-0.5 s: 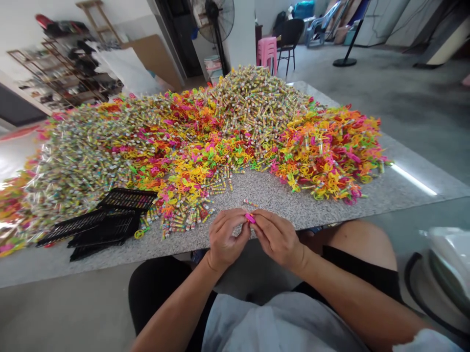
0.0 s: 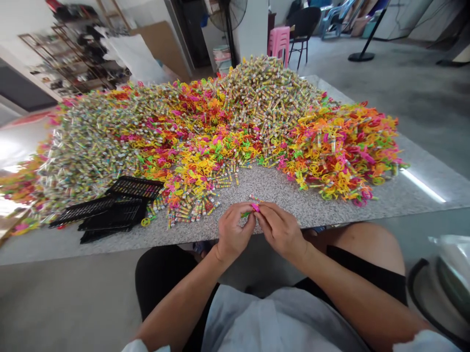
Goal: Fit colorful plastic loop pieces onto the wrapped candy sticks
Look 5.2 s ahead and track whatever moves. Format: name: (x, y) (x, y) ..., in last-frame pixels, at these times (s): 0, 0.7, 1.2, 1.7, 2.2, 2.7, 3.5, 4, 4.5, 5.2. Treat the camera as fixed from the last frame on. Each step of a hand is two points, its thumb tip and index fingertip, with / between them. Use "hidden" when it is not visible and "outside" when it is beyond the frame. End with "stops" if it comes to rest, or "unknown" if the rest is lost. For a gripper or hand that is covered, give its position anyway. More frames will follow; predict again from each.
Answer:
pink, green and yellow plastic loop piece: (253, 208) (254, 214) (254, 215) (252, 208) (252, 211) (247, 201) (222, 196) (233, 199) stops
left hand: (253, 214)/(257, 210) (255, 217)/(257, 215) (255, 218)/(258, 217) (255, 212)/(253, 211) (259, 214)/(255, 210) (250, 209)/(250, 208) (223, 196)/(222, 197) (231, 200)/(231, 205) (234, 201)/(234, 209) (235, 201)/(235, 204)
right hand: (260, 218)/(253, 209) (263, 212)/(260, 214) (262, 216)/(263, 217) (259, 214)/(256, 206) (262, 204)/(257, 206) (259, 200)/(255, 200) (254, 202)/(255, 201) (246, 202)/(245, 203) (249, 197)/(248, 199) (249, 202)/(249, 203)

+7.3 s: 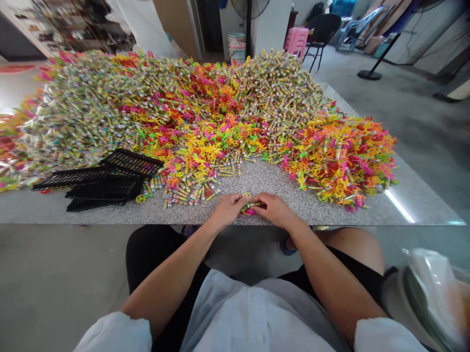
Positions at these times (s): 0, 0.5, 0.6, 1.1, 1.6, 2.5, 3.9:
pink, green and yellow plastic loop piece: (248, 206) (248, 206) (248, 206) (320, 154) hidden hidden hidden
wrapped candy stick: (255, 204) (254, 205) (254, 205) (327, 153) hidden hidden hidden
orange and pink plastic loop piece: hidden hidden hidden hidden hidden (225, 169) (234, 180)
wrapped candy stick: hidden hidden hidden hidden hidden (235, 172) (243, 181)
left hand: (249, 197)/(243, 208) (251, 198)/(244, 209) (251, 197)/(245, 208) (224, 176)/(226, 175) (218, 161)/(220, 151) (231, 174)/(232, 176) (233, 176)/(232, 174)
right hand: (252, 208)/(252, 207) (252, 208)/(252, 209) (252, 206)/(252, 207) (324, 151)/(322, 155) (272, 157)/(272, 159) (239, 174)/(239, 171) (246, 184)/(245, 180)

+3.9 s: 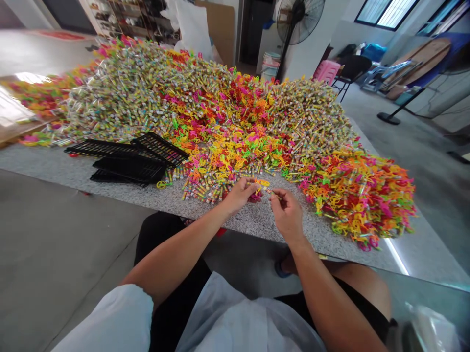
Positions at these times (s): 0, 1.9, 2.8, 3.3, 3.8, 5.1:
orange and red plastic loop piece: hidden hidden (232, 163) (263, 196) (268, 196) (261, 197)
wrapped candy stick: hidden hidden (263, 183) (271, 199) (276, 195) (269, 198)
left hand: (260, 185)/(257, 182) (234, 166)/(233, 162) (233, 164)/(231, 164) (266, 196)/(262, 196) (263, 197)/(263, 194) (264, 193)/(261, 197)

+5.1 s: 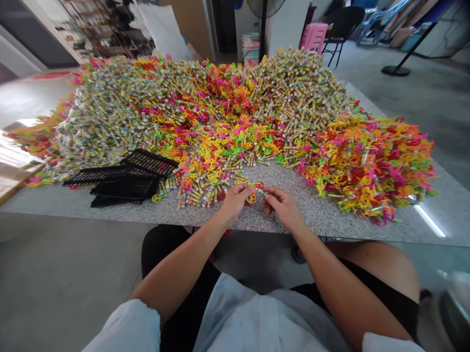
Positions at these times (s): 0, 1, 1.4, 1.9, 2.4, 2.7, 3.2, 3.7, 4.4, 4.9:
orange and red plastic loop piece: (253, 192) (252, 196) (258, 192) (260, 194) (297, 165) hidden hidden hidden hidden hidden
wrapped candy stick: (261, 192) (260, 195) (263, 191) (264, 194) (300, 162) hidden hidden hidden hidden hidden
orange and yellow plastic loop piece: hidden hidden hidden hidden (244, 189) (243, 196) (244, 195) (257, 193) (259, 191) (262, 192)
wrapped candy stick: hidden hidden hidden hidden hidden (240, 175) (259, 178) (269, 193) (268, 193) (268, 198)
left hand: (255, 188)/(254, 192) (255, 190)/(252, 195) (257, 188)/(259, 191) (262, 192)/(262, 199) (243, 187)/(242, 178) (246, 195)/(241, 189) (242, 190)/(241, 187) (255, 194)/(255, 187) (257, 190)/(261, 194) (259, 192)/(262, 192)
right hand: (267, 196)/(262, 190) (265, 198)/(260, 193) (266, 194)/(261, 187) (266, 198)/(262, 191) (299, 150)/(298, 148) (241, 178)/(242, 177) (256, 181)/(259, 182) (271, 197)/(271, 195) (273, 197)/(272, 194) (271, 199)/(269, 197)

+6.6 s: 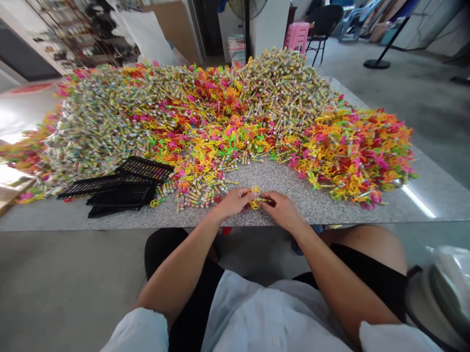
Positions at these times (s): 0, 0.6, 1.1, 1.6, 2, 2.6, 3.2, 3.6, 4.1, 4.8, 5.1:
orange and yellow plastic loop piece: (256, 198) (256, 202) (260, 198) (294, 149) hidden hidden hidden hidden hidden hidden hidden
wrapped candy stick: (262, 199) (261, 203) (266, 199) (298, 151) hidden hidden hidden hidden hidden hidden hidden
green plastic loop piece: hidden hidden hidden hidden (228, 163) (232, 160) (237, 172) (255, 183) (255, 188) stops
yellow wrapped candy stick: hidden hidden hidden hidden (231, 183) (260, 192) (269, 191) (263, 189) stops
left hand: (258, 194)/(255, 200) (260, 191)/(253, 202) (257, 188)/(255, 198) (226, 167)/(223, 162) (227, 177)/(231, 172) (232, 169)/(229, 168) (238, 167)/(237, 168) (254, 183)/(249, 171) (255, 184)/(254, 179) (255, 185)/(252, 181) (254, 184)/(252, 185)
right hand: (261, 202)/(260, 198) (260, 205)/(261, 204) (264, 199)/(266, 199) (292, 151)/(293, 146) (233, 188)/(231, 184) (265, 197)/(265, 195) (269, 198)/(270, 197) (269, 194)/(266, 190) (271, 191)/(266, 191) stops

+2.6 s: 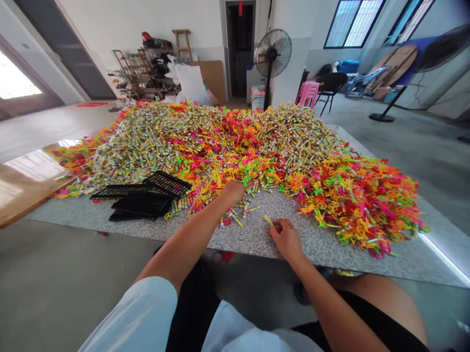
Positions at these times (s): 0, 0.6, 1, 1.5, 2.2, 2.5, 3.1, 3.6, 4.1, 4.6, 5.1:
green plastic loop piece: (246, 186) (250, 199) (265, 211) (265, 215) (266, 214) (267, 215) (267, 217) (268, 218) (270, 218) (273, 214) hidden
left hand: (245, 195)/(242, 193) (252, 194)/(250, 194) (265, 211)/(261, 199) (265, 212)/(265, 207) (266, 213)/(262, 209) (265, 211)/(262, 212) (265, 213)/(262, 217) (267, 213)/(267, 217) (270, 218)/(270, 227) (269, 213)/(269, 223) (245, 191)/(252, 184)
right hand: (274, 226)/(273, 224) (277, 228)/(278, 227) (278, 224)/(275, 220) (280, 221)/(276, 220) (280, 221)/(274, 217) (281, 221)/(276, 217) (279, 222)/(274, 219) (275, 225)/(270, 216) (277, 228)/(272, 218) (280, 223)/(277, 216) (269, 203)/(266, 200)

